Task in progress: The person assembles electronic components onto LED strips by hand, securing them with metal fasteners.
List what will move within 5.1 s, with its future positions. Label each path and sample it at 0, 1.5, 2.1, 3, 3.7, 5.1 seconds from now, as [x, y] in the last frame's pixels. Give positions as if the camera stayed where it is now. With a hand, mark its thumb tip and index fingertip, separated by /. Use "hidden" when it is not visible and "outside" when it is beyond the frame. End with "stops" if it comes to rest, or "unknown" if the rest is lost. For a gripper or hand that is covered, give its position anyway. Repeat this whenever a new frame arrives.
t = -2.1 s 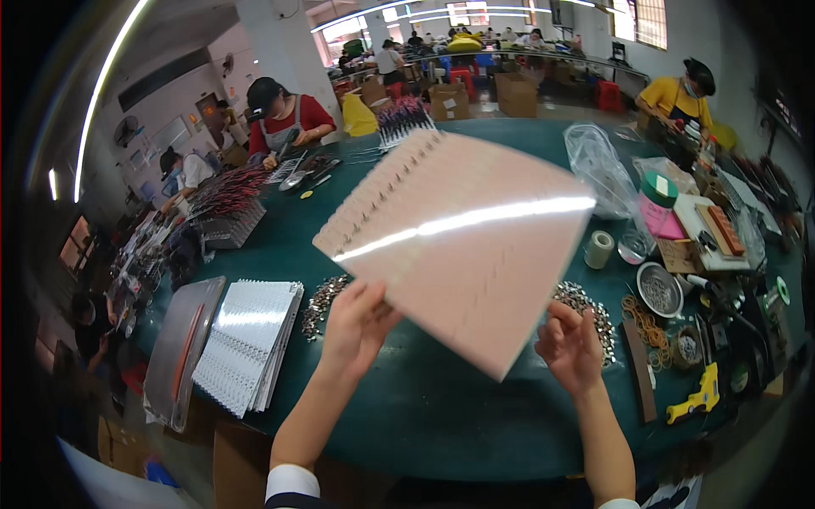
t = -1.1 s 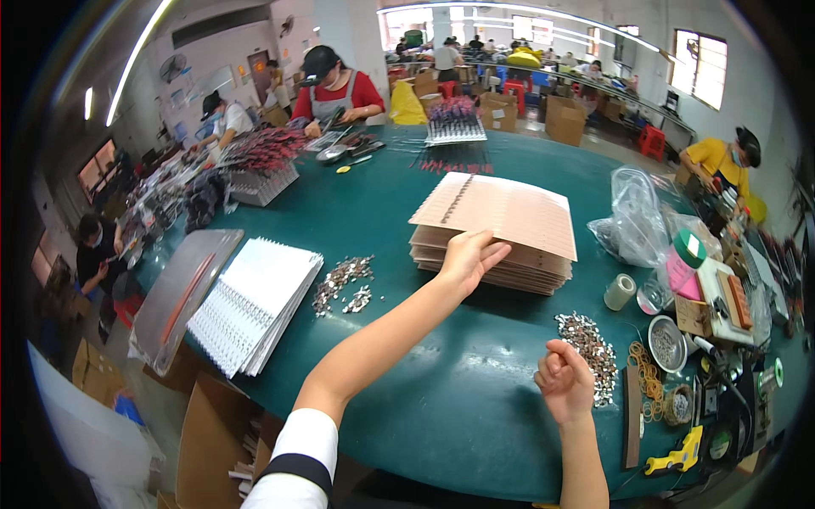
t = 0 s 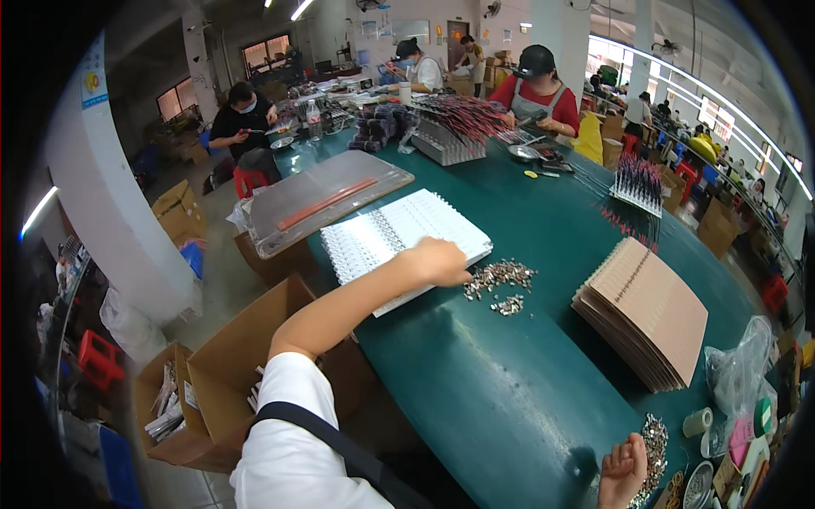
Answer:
pink LED strip sheet: [397, 242] [522, 412] [534, 425] [523, 426] stops
left hand: [470, 284]/[445, 271] [464, 431]/[474, 411] [492, 418]/[529, 415] [493, 432]/[530, 421] [529, 322]/[530, 309] [529, 313]/[533, 310]
right hand: [636, 444]/[631, 436] [639, 455]/[647, 449] [628, 452]/[633, 445] [607, 416]/[609, 414] [603, 417]/[605, 417] [600, 424]/[603, 425]

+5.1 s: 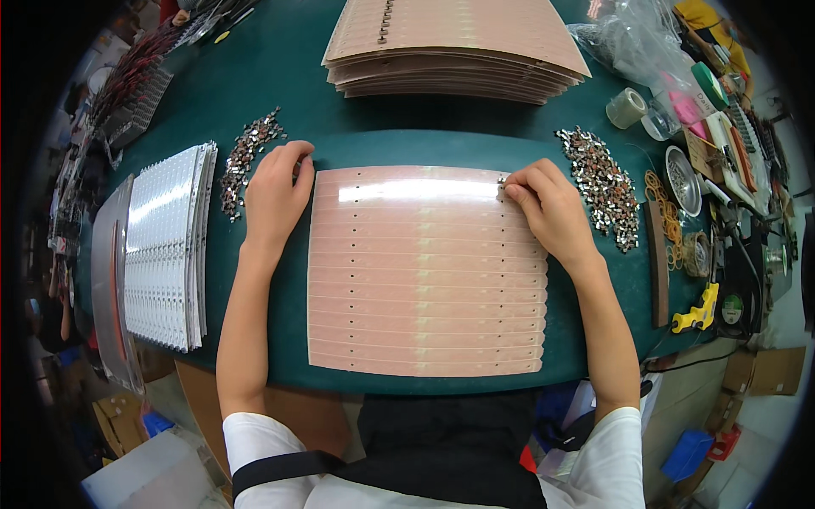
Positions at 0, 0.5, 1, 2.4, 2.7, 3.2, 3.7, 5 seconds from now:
small metal fastener: hidden hidden hidden hidden hidden hidden [581, 200] [500, 220]
right hand: [510, 190]/[514, 187] [508, 191]/[512, 188] [505, 192]/[510, 188] [508, 207]/[509, 204] [507, 206]/[508, 204] [584, 185]/[585, 178] [563, 192]/[568, 186] [505, 223]/[510, 219]

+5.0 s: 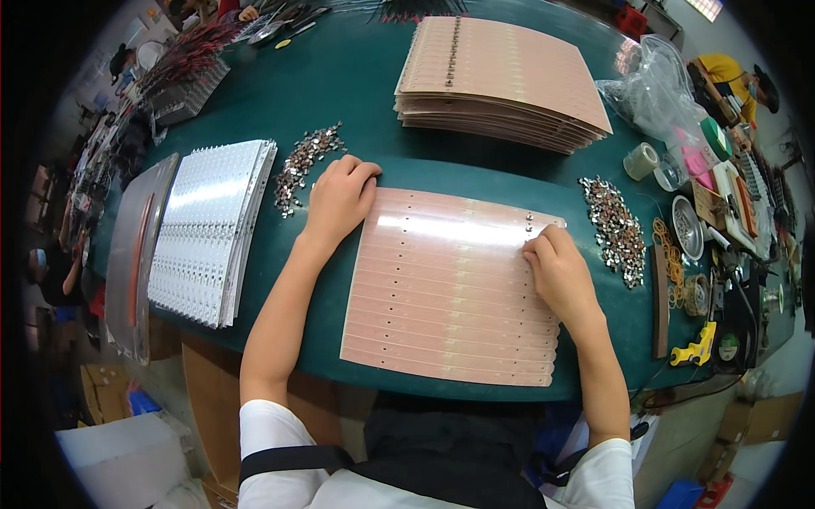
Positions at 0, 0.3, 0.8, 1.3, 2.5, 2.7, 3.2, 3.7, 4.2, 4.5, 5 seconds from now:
right hand: [527, 254]/[532, 251] [606, 228]/[607, 223] [611, 245]/[611, 238] [601, 227]/[604, 227] [532, 262]/[536, 257] [531, 261]/[535, 256] [529, 263]/[535, 259] [605, 251]/[607, 247] [530, 272]/[534, 270] [527, 276]/[531, 273] [608, 255]/[605, 250]

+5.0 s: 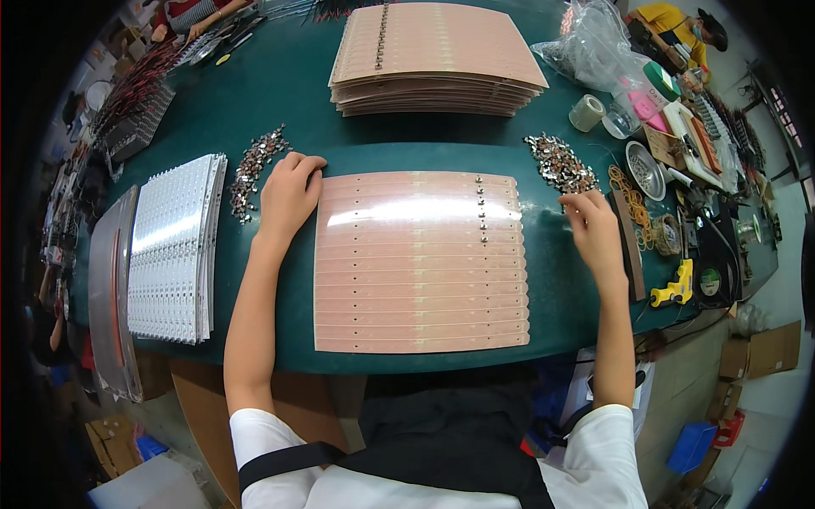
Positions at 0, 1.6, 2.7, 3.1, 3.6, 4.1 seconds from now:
small metal fastener: hidden hidden [550, 225] [489, 264] stops
left hand: [317, 171]/[320, 164] [300, 176]/[306, 162] [316, 172]/[320, 164] stops
right hand: [569, 208]/[564, 203] [472, 255]/[472, 249] [551, 227]/[543, 218] [496, 266]/[497, 259] [494, 264]/[495, 259] [526, 239]/[528, 233]

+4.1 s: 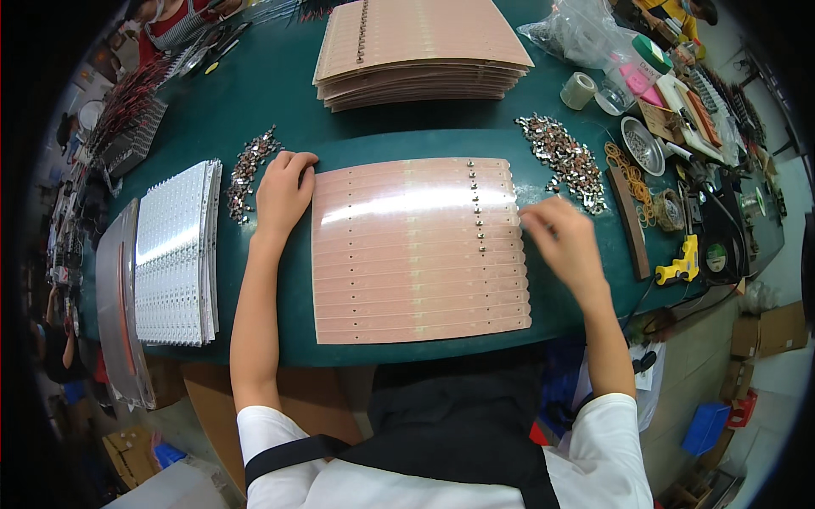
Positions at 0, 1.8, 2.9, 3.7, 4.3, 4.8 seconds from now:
small metal fastener: hidden hidden hidden hidden [559, 192] [493, 283]
right hand: [526, 220]/[527, 214] [495, 261]/[500, 255] [539, 228]/[542, 226] [490, 274]/[496, 270] [565, 196]/[569, 195] [499, 285]/[502, 280]

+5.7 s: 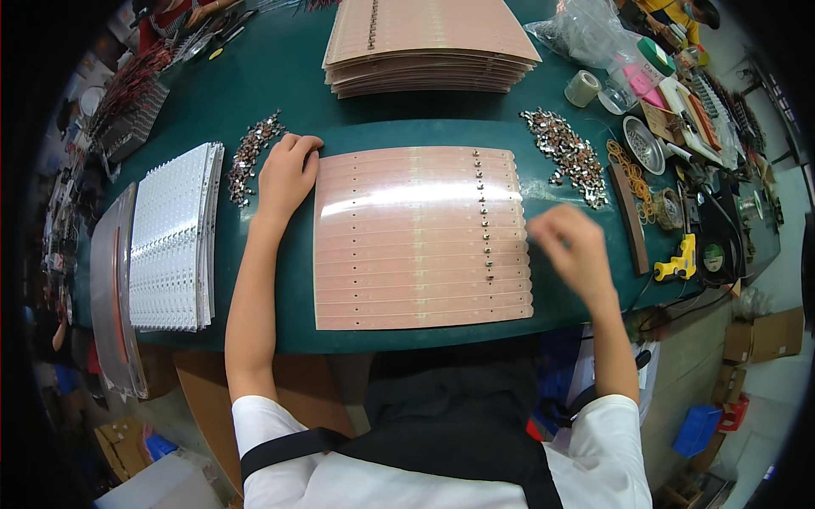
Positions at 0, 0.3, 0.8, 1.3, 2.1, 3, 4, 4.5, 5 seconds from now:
small metal fastener: hidden [560, 180] [501, 274] [500, 278] [496, 290] [490, 292] [490, 292] [490, 292] hidden
left hand: [313, 152]/[317, 146] [317, 149]/[322, 142] [315, 148]/[318, 140] [317, 149]/[320, 142] [316, 148]/[321, 141] [312, 154]/[315, 147] [317, 142]/[320, 134] [319, 144]/[324, 136] [331, 149]/[337, 141]
right hand: [535, 232]/[537, 229] [564, 185]/[567, 177] [520, 283]/[509, 269] [513, 291]/[506, 278] [505, 293]/[506, 285] [503, 289]/[506, 282] [507, 299]/[507, 292] [503, 300]/[505, 295] [511, 303]/[514, 293]

